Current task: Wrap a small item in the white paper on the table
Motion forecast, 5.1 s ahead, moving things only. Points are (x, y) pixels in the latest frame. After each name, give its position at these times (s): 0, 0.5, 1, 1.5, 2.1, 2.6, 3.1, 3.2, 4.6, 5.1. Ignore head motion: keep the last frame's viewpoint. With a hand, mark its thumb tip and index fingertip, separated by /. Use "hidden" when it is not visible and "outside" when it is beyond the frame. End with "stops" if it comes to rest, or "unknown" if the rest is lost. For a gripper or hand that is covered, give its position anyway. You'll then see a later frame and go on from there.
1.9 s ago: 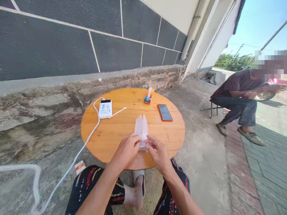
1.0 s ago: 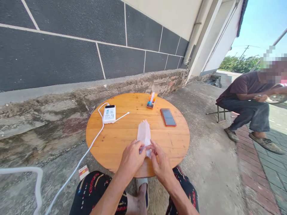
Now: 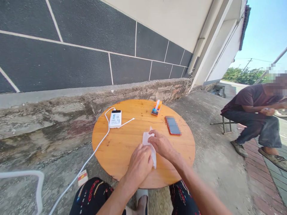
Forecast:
white translucent paper with small box inside: (149, 145) (148, 145) (150, 144) (151, 145) (150, 152) (149, 152) (148, 157) (148, 156) stops
left hand: (148, 156)/(151, 160) (147, 156)/(151, 159) (148, 156)/(151, 161) (148, 156)/(151, 160) (147, 160)/(149, 161) (148, 162)/(149, 165) (141, 157)/(150, 152) (141, 157)/(150, 152) (143, 158)/(152, 161) (144, 157)/(148, 161)
right hand: (153, 141)/(149, 144) (153, 143)/(146, 140) (156, 159)/(152, 148) (154, 163)/(148, 152) (153, 169)/(147, 159) (151, 176)/(148, 162) (151, 176)/(149, 161) (151, 176)/(149, 161) (152, 177)/(147, 163) (151, 169)/(147, 159)

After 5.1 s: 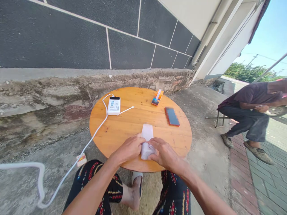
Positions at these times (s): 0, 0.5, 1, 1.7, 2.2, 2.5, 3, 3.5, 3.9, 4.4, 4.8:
left hand: (143, 144)/(147, 149) (143, 149)/(148, 140) (145, 142)/(147, 134) (144, 134)/(148, 134) (145, 132)/(147, 134) (147, 141)/(147, 134) (146, 148)/(148, 140) (146, 147)/(148, 139) (146, 147)/(148, 140) (145, 146)/(147, 139) (146, 144)/(148, 138)
right hand: (150, 156)/(147, 146) (149, 149)/(146, 143) (150, 151)/(146, 142) (147, 144)/(143, 137) (150, 137)/(147, 136) (151, 139)/(149, 132) (148, 130)/(144, 128) (148, 132)/(144, 131) (147, 132)/(143, 134) stops

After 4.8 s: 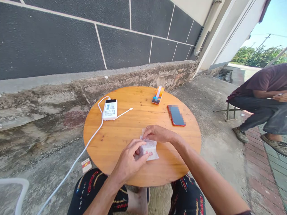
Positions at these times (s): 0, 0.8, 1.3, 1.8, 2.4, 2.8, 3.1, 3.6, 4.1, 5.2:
white translucent paper with small box inside: (149, 148) (149, 148) (148, 149) (147, 150) (148, 150) (148, 148) (147, 146) (143, 152) (141, 152) (139, 154)
left hand: (146, 154)/(148, 146) (148, 152)/(148, 145) (145, 152)/(146, 142) (143, 138)/(144, 142) (141, 141)/(139, 146) (137, 141)/(137, 144) (137, 138)/(139, 139) (141, 160)/(142, 145) (139, 158)/(142, 145) (139, 157)/(140, 147)
right hand: (149, 138)/(143, 142) (153, 144)/(155, 148) (148, 160)/(147, 144) (149, 163)/(148, 146) (150, 159)/(148, 146) (148, 153)/(147, 146) (147, 150)/(149, 149) (142, 153)/(147, 156) (146, 160)/(145, 146) (146, 136)/(146, 139)

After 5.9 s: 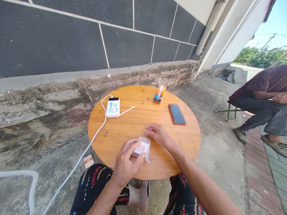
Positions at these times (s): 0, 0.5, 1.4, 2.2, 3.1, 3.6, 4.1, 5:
left hand: (141, 152)/(142, 143) (141, 153)/(142, 143) (142, 153)/(143, 142) (142, 152)/(141, 139) (144, 152)/(142, 139) (142, 152)/(141, 140) (144, 151)/(139, 141) (140, 152)/(136, 137)
right hand: (147, 132)/(146, 130) (147, 134)/(145, 133) (147, 138)/(146, 139) (148, 144)/(144, 146) (151, 155)/(139, 150) (165, 160)/(161, 151) (151, 169)/(156, 137) (152, 160)/(157, 143)

